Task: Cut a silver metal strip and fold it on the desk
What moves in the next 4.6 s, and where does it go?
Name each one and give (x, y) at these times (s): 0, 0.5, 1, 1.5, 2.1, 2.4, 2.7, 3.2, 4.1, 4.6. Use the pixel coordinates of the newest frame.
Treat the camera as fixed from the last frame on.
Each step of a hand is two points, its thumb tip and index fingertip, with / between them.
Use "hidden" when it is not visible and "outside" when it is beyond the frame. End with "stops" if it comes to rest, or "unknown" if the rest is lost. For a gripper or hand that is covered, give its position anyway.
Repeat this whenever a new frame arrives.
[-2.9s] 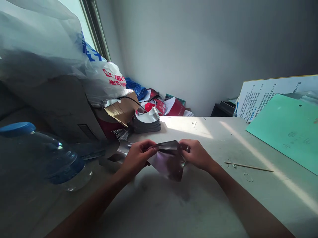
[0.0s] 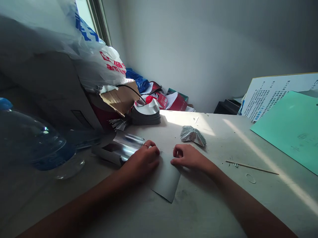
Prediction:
silver foil sheet: (165, 177) (165, 178) (170, 168) (175, 164) (172, 160) (179, 152) (176, 152) (174, 148) (171, 145) (170, 145)
left hand: (156, 161)/(157, 157) (157, 161)/(159, 159) (158, 165)/(159, 162) (163, 169)/(168, 168) (163, 166)/(164, 155) (164, 161)/(175, 154) (166, 159)/(172, 155) (163, 153)/(167, 150) (162, 150)/(165, 147) (161, 149)/(164, 146)
right hand: (172, 163)/(175, 158) (172, 166)/(179, 161) (175, 152)/(177, 151) (180, 147)/(179, 143) (170, 156)/(170, 157) (180, 150)/(178, 149) (182, 151)/(182, 150) (189, 149)/(187, 151) outside outside

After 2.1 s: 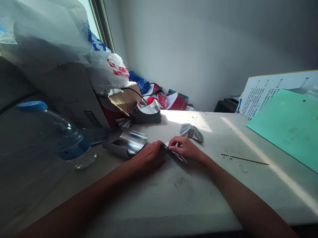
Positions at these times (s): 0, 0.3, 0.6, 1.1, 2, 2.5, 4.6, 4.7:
silver foil sheet: (171, 153) (178, 146) (176, 146) (174, 143) (171, 141) (170, 141) (172, 143) (170, 144)
left hand: (163, 159)/(164, 149) (164, 154)/(174, 149) (166, 153)/(172, 150) (163, 147)/(168, 145) (163, 145)/(166, 143) (162, 145)/(165, 142) (162, 147)/(166, 145) (161, 147)/(166, 145)
right hand: (170, 149)/(170, 150) (179, 145)/(177, 144) (181, 146)/(180, 145) (187, 144)/(185, 145) outside outside/(311, 232) unknown

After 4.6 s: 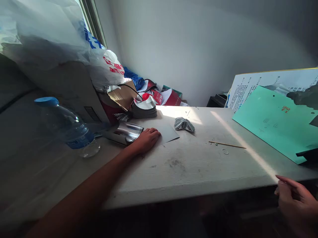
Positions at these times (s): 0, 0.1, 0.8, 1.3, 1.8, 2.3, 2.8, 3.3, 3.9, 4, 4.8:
silver foil sheet: (166, 134) (165, 135) (163, 138) (163, 134) (163, 138) (163, 141) (162, 142) (162, 141) (161, 142) stops
left hand: (157, 138)/(161, 137) (157, 138)/(161, 137) (157, 140)/(161, 138) (156, 142)/(160, 140) (155, 143)/(162, 141) (157, 144)/(162, 145) (152, 147)/(156, 142) (153, 147)/(160, 142) (153, 146)/(158, 143) (152, 146)/(158, 142) (153, 149)/(152, 139)

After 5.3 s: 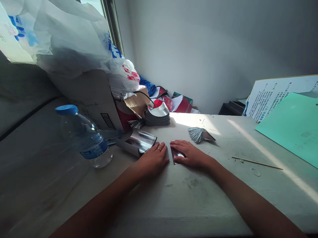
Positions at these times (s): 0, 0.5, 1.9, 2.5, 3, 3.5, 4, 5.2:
left hand: (169, 160)/(167, 147) (169, 160)/(166, 146) (168, 164)/(168, 150) (167, 164)/(168, 150) (167, 164)/(169, 150) (168, 163)/(173, 153) (168, 163)/(173, 153) (172, 154)/(172, 155)

